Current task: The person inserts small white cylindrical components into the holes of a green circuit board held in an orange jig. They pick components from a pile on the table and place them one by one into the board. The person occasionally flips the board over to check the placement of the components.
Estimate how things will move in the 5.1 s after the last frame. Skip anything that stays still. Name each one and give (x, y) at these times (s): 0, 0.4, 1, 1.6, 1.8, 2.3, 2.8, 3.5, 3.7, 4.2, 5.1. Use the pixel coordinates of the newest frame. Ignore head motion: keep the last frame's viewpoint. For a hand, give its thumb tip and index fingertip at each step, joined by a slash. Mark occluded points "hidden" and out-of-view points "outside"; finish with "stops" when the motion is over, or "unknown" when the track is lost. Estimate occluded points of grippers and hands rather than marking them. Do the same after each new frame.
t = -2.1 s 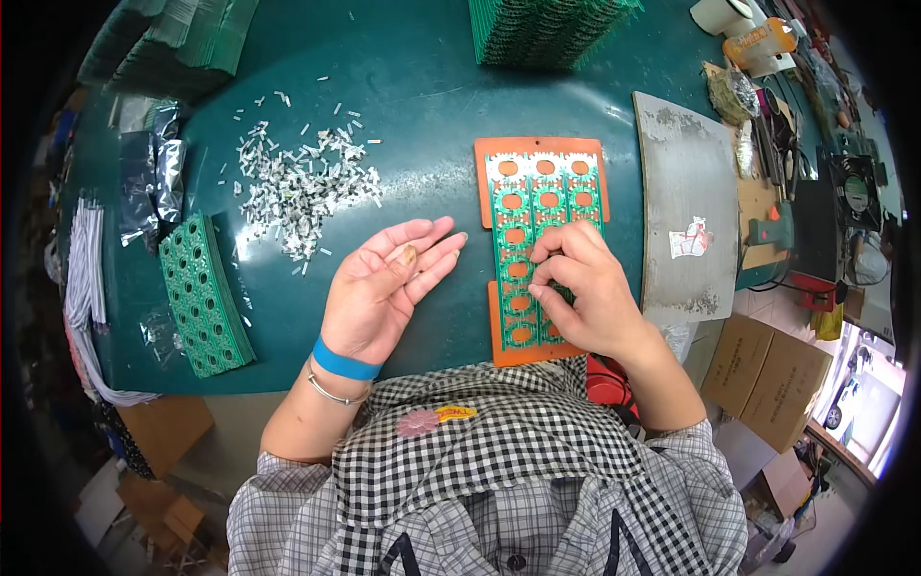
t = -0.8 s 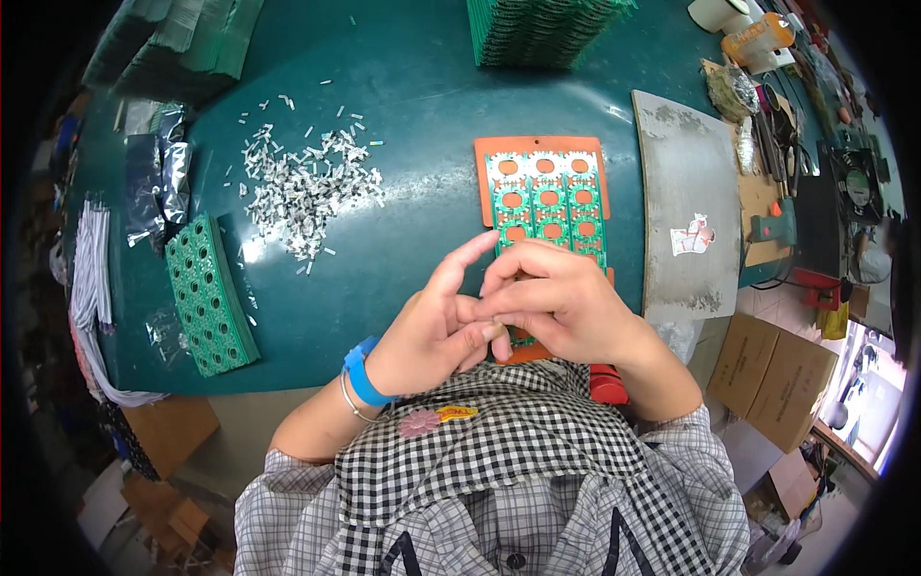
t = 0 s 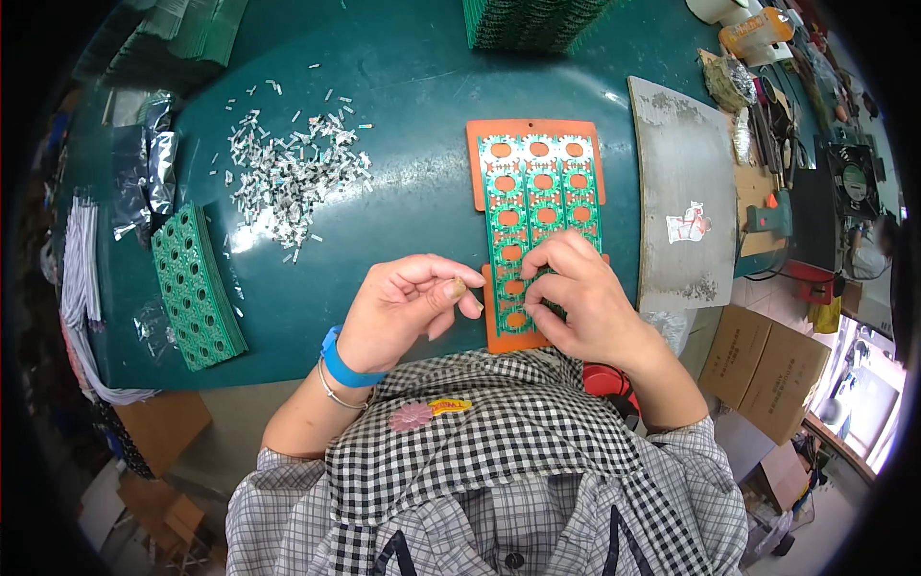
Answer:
small white cylindrical component: hidden hidden hidden hidden (467, 293) (497, 302) (584, 163) (542, 135) (539, 134) (532, 134) hidden
left hand: (456, 282)/(478, 275) (460, 284)/(483, 274) (465, 293)/(488, 283) (464, 295)/(486, 285) (466, 298)/(482, 282) (479, 309)/(491, 242) (411, 238)/(409, 172) (444, 241)/(453, 195) (442, 247)/(452, 201) (454, 250)/(457, 199) (378, 192)/(395, 165)
right hand: (538, 300)/(545, 301) (529, 305)/(536, 301) (534, 307)/(539, 303) (525, 300)/(535, 297) (526, 305)/(533, 304) (512, 305)/(522, 295) (561, 174)/(570, 172) (548, 138)/(555, 135) (547, 135)/(554, 132) (541, 134)/(550, 129) (556, 180)/(563, 174)

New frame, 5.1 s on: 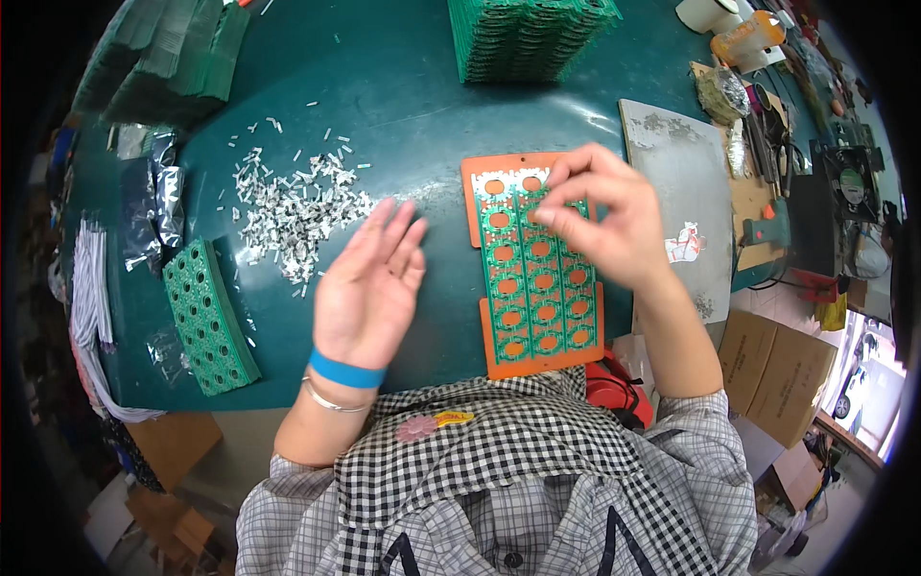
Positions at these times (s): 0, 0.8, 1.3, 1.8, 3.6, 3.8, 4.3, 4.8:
small white cylindrical component: hidden (420, 276) (439, 284) (456, 288) (547, 228) (540, 228) hidden hidden
left hand: (377, 235)/(393, 204) (429, 274)/(442, 239) (433, 282)/(457, 275) (451, 291)/(472, 276) (280, 208)/(294, 207) (347, 226)/(369, 220) (472, 277)/(481, 274) (481, 285)/(495, 275)
right hand: (546, 216)/(552, 210) (549, 200)/(555, 195) (550, 200)/(555, 195) (546, 198)/(549, 192) (554, 233)/(563, 229) (550, 234)/(557, 226) (531, 268)/(534, 251) (514, 293)/(515, 280)

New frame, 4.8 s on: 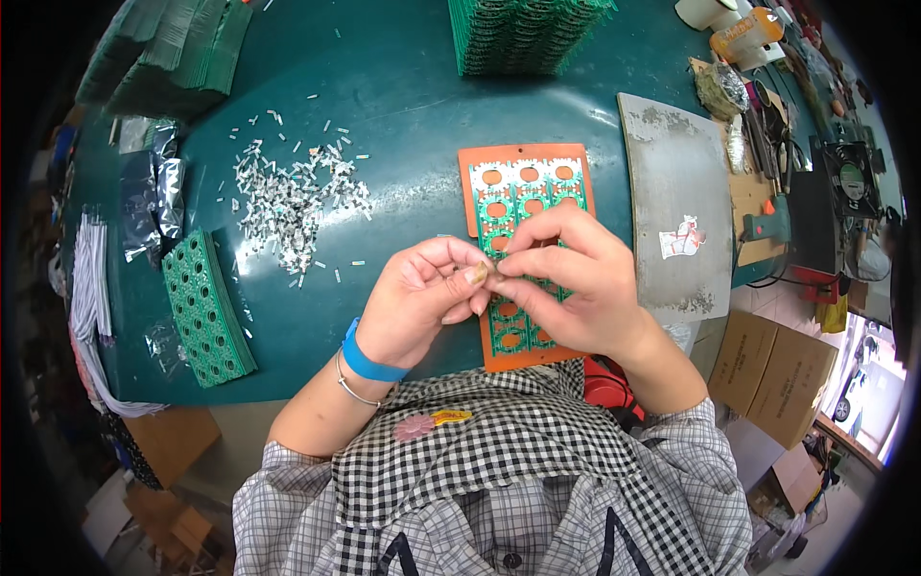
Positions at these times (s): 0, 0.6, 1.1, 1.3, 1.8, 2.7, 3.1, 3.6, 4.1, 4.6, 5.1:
small white cylindrical component: (494, 268) (483, 268) (507, 277) (555, 243) (548, 255) (539, 264) hidden hidden hidden hidden hidden
small white cylindrical component: hidden hidden (444, 236) (444, 236) (444, 236) (444, 236) (444, 236) (451, 236) (445, 233) (448, 264) (478, 292)
left hand: (479, 272)/(493, 263) (470, 262)/(476, 270) (477, 273)/(490, 261) (429, 253)/(444, 228) (408, 256)/(430, 238) (456, 280)/(464, 266) (491, 303)/(496, 286) (445, 238)/(435, 229) (440, 236)/(434, 238) (437, 257)/(443, 247) (466, 291)/(478, 277)
right hand: (512, 282)/(513, 266) (506, 288)/(506, 274) (524, 271)/(530, 264) (561, 243)/(568, 240) (559, 257)/(564, 254) (548, 271)/(552, 260) (514, 306)/(526, 300) (566, 284)/(572, 281) (563, 290)/(565, 284) (563, 291)/(565, 284) (554, 300)/(558, 290)

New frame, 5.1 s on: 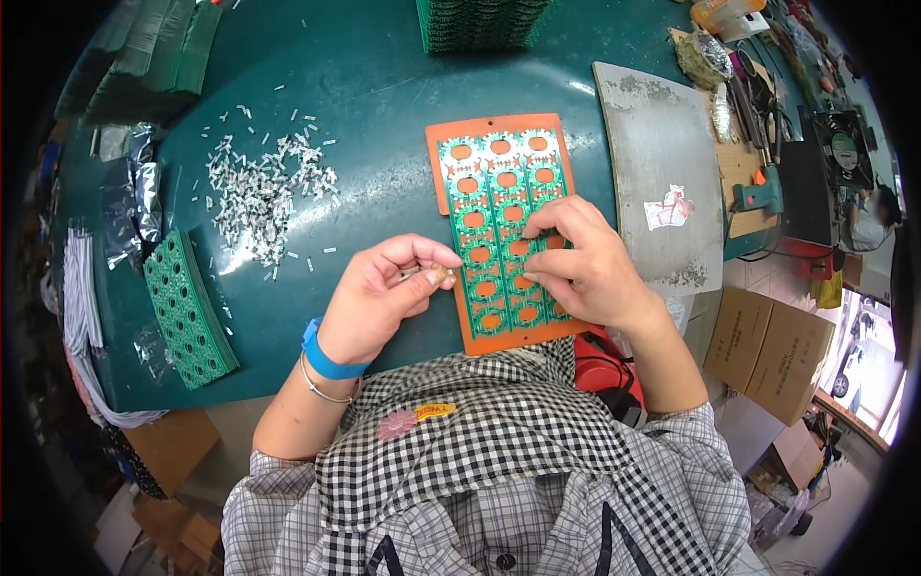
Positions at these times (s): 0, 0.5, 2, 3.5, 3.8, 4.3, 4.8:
small white cylindrical component: (450, 272) (516, 283) hidden hidden hidden hidden hidden
small white cylindrical component: hidden hidden hidden (464, 253) (464, 245) (480, 252) (551, 141)
left hand: (441, 272)/(453, 257) (426, 268)/(432, 234) (412, 253)/(429, 243) (442, 251)/(459, 232) (447, 250)/(461, 231) (455, 256)/(477, 252) (445, 244)/(458, 219)
right hand: (536, 278)/(539, 267) (524, 288)/(535, 278) (544, 312)/(548, 302) (481, 259)/(480, 245) (481, 247)/(483, 236) (491, 249)/(493, 242) (559, 143)/(562, 141)

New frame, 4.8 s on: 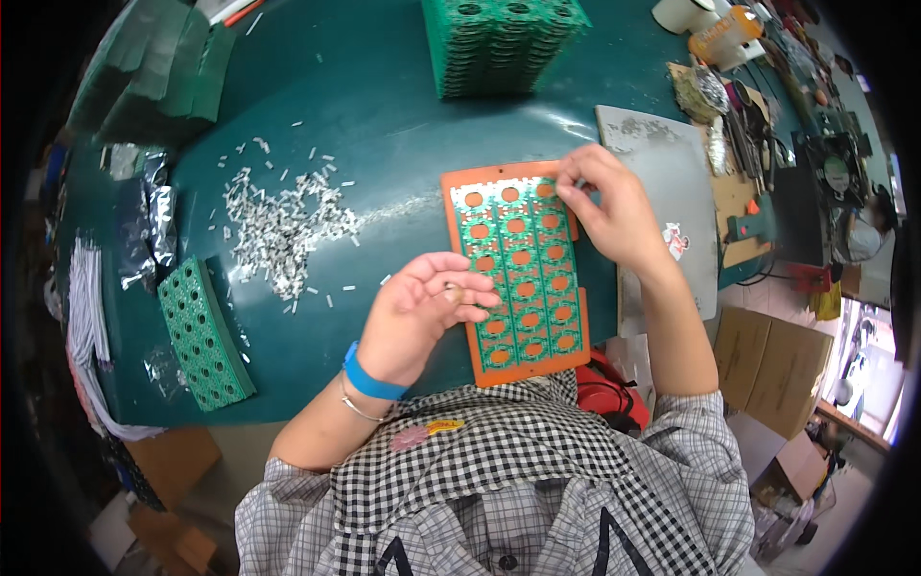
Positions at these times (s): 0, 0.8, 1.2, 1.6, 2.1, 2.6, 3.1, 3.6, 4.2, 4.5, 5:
left hand: (459, 286)/(471, 262) (444, 290)/(453, 289) (457, 304)/(466, 298) (471, 308)/(479, 301) (489, 314)/(495, 302) (472, 253)/(471, 245) (462, 247)/(454, 240) (451, 252)/(463, 247) (460, 283)/(470, 252) (415, 280)/(430, 256) (426, 282)/(437, 273)
right hand: (564, 189)/(567, 187) (563, 174)/(566, 171) (566, 170)/(567, 169) (551, 179)/(554, 172) (508, 311)/(513, 304) (572, 206)/(578, 204) (568, 206)/(574, 201) (558, 218)/(558, 203) (550, 248)/(557, 245) (573, 237)/(581, 234) (566, 236)/(573, 231)

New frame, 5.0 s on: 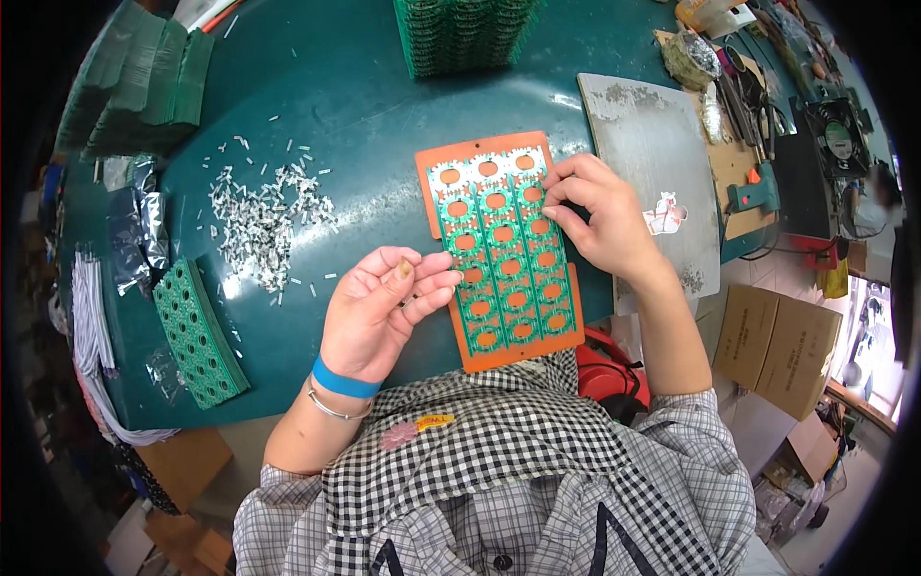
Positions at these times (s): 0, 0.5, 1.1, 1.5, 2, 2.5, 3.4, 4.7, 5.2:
small white cylindrical component: (330, 275) (330, 275) (330, 275) (330, 275) (352, 269) (375, 263) (410, 290) (468, 303) hidden
left hand: (403, 266)/(414, 255) (430, 271)/(447, 235) (440, 273)/(468, 245) (391, 290)/(381, 276) (361, 260)/(351, 264) (366, 261)/(364, 268) (401, 288)/(419, 279) (456, 301)/(469, 293) (441, 303)/(448, 262)
right hand: (552, 210)/(559, 204) (523, 252)/(527, 234) (464, 289)/(467, 280) (547, 240)/(551, 232) (567, 243)/(571, 239) (566, 241)/(571, 238) (561, 245)/(559, 236) (524, 294)/(525, 278) (540, 293)/(550, 287)

